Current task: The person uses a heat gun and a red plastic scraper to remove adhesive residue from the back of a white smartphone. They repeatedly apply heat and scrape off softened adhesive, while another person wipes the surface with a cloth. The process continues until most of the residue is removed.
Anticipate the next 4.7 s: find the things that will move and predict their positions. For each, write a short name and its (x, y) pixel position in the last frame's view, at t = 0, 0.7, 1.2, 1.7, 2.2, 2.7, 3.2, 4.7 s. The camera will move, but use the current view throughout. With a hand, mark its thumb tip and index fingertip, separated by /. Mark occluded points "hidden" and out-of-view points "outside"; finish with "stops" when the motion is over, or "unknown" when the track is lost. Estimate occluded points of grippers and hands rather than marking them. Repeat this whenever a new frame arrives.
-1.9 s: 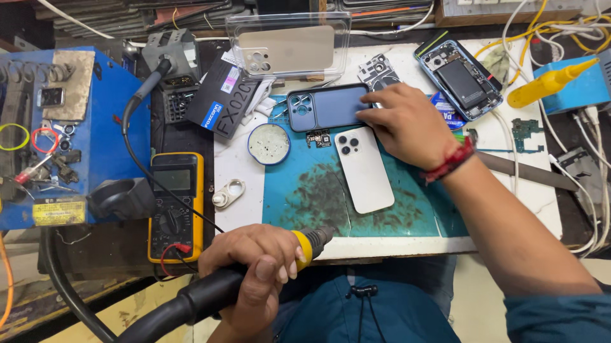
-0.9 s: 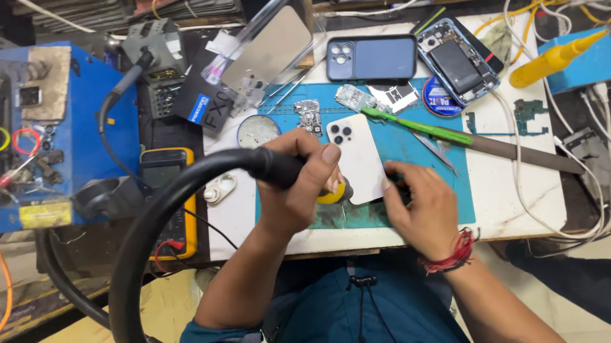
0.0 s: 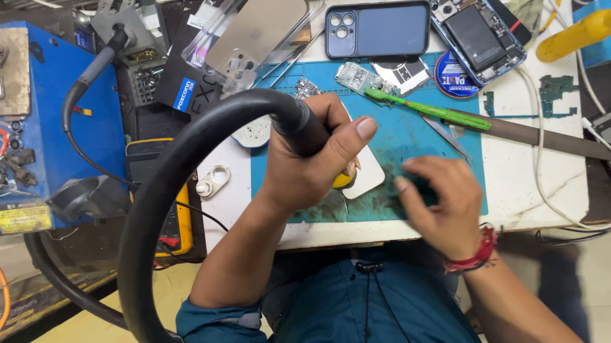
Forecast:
heat gun with yellow collar and black hose: (315, 143) (308, 150) (309, 148) (337, 129) (328, 135) (329, 137) (331, 143) (318, 141)
small razor blade: hidden hidden (452, 131) (435, 130) (425, 130) (424, 132) (418, 138) (377, 166)
left hand: (366, 127)/(336, 151) (359, 137)/(329, 161) (359, 133)/(335, 156) (391, 112)/(358, 143) (377, 118)/(350, 140) (377, 121)/(350, 147) (380, 127)/(355, 149) (363, 122)/(343, 147)
right hand: (401, 181)/(408, 167) (465, 140)/(467, 134) (452, 138)/(475, 131) (435, 138)/(459, 132) (426, 140)/(445, 128) (421, 145)/(444, 123) (422, 147)/(433, 127) (386, 176)/(393, 169)

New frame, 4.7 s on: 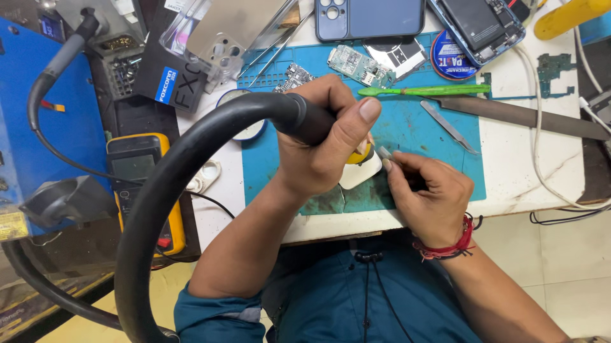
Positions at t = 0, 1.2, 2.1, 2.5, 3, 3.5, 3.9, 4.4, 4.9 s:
small razor blade: (386, 154) (413, 163) (387, 159) (387, 160) (409, 127) (423, 116) stops
red scraper knife: hidden hidden hidden hidden (578, 206) (522, 164) (520, 175) (444, 183) (436, 182)
left hand: (370, 107)/(349, 134) (378, 110)/(351, 141) (383, 116)/(348, 147) (382, 114)/(347, 145) (376, 111)/(344, 144) (373, 110)/(342, 142) (375, 108)/(344, 138) (382, 115)/(352, 145) (382, 115)/(351, 143)
right hand: (390, 164)/(396, 156) (410, 166)/(419, 157) (395, 166)/(399, 154) (395, 165)/(398, 158) (416, 146)/(425, 134) (508, 176)/(526, 155) (510, 173)/(504, 163) (449, 182)/(436, 157) (440, 191)/(436, 161)

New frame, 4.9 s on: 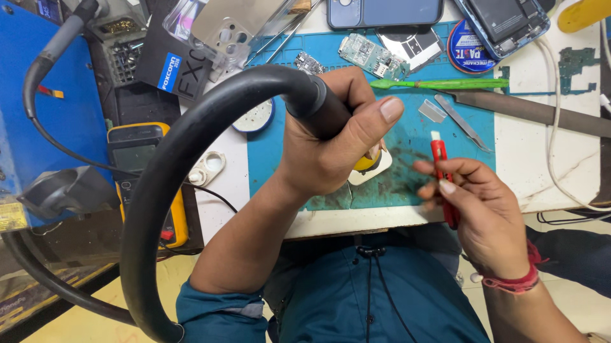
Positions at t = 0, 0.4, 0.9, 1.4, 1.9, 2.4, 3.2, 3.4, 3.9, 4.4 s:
heat gun with yellow collar and black hose: (332, 120) (331, 122) (332, 124) (330, 125) (337, 128) (334, 124) (330, 124) (338, 121) (331, 123) (307, 139)
red scraper knife: (444, 179) (456, 193) (435, 195) (434, 197) (423, 201) (430, 199) (440, 199) (429, 207) (449, 189) (443, 195)
left hand: (391, 109)/(357, 138) (388, 107)/(354, 138) (388, 105)/(358, 138) (389, 108)/(354, 141) (399, 117)/(359, 147) (392, 114)/(354, 146) (389, 111)/(355, 141) (396, 111)/(357, 143) (387, 114)/(355, 137) (363, 123)/(337, 148)
right hand: (446, 188)/(441, 158) (436, 179)/(430, 163) (412, 186)/(416, 170) (414, 186)/(419, 174) (406, 188)/(412, 178) (410, 185)/(413, 172) (414, 186)/(418, 173) (406, 187)/(411, 178) (419, 177)/(415, 169) (416, 185)/(417, 174)

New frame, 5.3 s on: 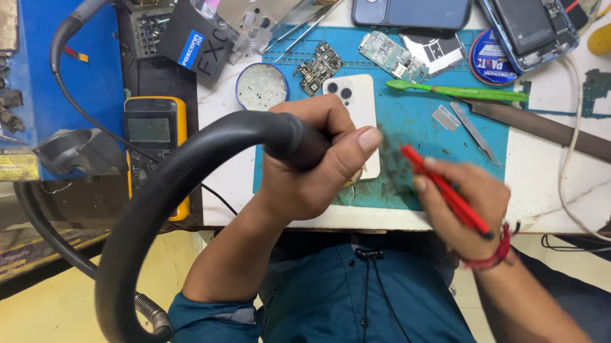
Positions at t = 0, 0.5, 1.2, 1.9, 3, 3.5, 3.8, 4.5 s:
heat gun with yellow collar and black hose: (313, 151) (293, 169) (324, 154) (333, 154) (340, 159) (340, 158) (339, 157) (334, 160)
white smartphone: (354, 124) (366, 133) (363, 126) stops
red scraper knife: (446, 191) (367, 89) (438, 215) (419, 206) (419, 192) (410, 187) (408, 187) (414, 190)
left hand: (373, 136)/(339, 164) (351, 148)/(333, 174) (385, 145)/(349, 174) (395, 147)/(358, 176) (403, 149)/(354, 178) (404, 148)/(358, 179) (401, 146)/(364, 172) (400, 151)/(363, 179)
right hand: (417, 177)/(424, 163) (336, 104)/(335, 93) (434, 235)/(421, 195) (415, 215)/(411, 197) (432, 209)/(407, 186) (438, 206)/(407, 185) (440, 201)/(408, 182) (429, 202)/(411, 186)

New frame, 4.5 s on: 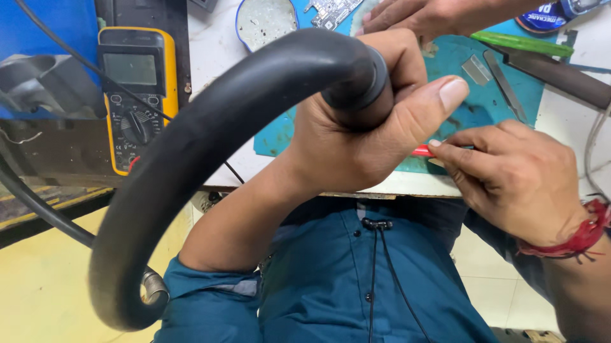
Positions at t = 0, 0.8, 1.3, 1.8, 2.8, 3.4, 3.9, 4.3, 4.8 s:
heat gun with yellow collar and black hose: (365, 100) (354, 97) (343, 96) (311, 108) (334, 103) (348, 95) (324, 103) (327, 104) (338, 99)
red scraper knife: (435, 152) (437, 154) (456, 142) (465, 157) (431, 159) (431, 157) (476, 133) (451, 142) (429, 151)
left hand: (458, 87)/(398, 126) (446, 82)/(387, 122) (427, 81)/(381, 116) (393, 85)/(358, 125) (416, 77)/(377, 118) (429, 70)/(388, 112) (405, 70)/(373, 113) (404, 72)/(373, 113) (415, 67)/(384, 108)
right hand: (450, 165)/(433, 147) (438, 156)/(437, 145) (458, 147)/(465, 141) (462, 159)/(467, 149) (428, 167)/(434, 153) (426, 159)/(434, 148) (470, 131)/(481, 124) (450, 150)/(457, 135) (427, 160)/(427, 147)

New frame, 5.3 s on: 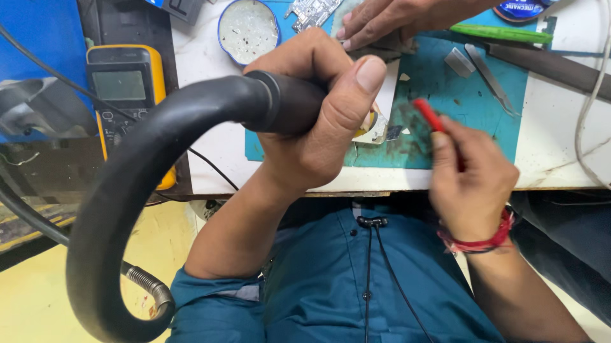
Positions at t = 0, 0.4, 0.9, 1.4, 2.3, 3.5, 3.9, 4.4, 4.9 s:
heat gun with yellow collar and black hose: (301, 108) (300, 120) (294, 123) (293, 126) (284, 130) (189, 196) (186, 199) (184, 201) (183, 208)
red scraper knife: (440, 130) (445, 135) (429, 159) (422, 159) (419, 156) (464, 148) (479, 148) (507, 144) (493, 159)
left hand: (371, 69)/(350, 110) (370, 84)/(347, 124) (366, 90)/(343, 129) (364, 95)/(341, 130) (351, 94)/(334, 126) (207, 161)/(215, 177) (201, 165)/(213, 187) (199, 168)/(209, 190) (201, 174)/(211, 196)
right hand: (440, 131)/(443, 120) (456, 153)/(449, 132) (422, 168)/(427, 143) (418, 168)/(421, 145) (418, 164)/(414, 142) (467, 155)/(466, 145) (478, 153)/(498, 159) (513, 160)/(513, 156) (505, 183)/(509, 167)

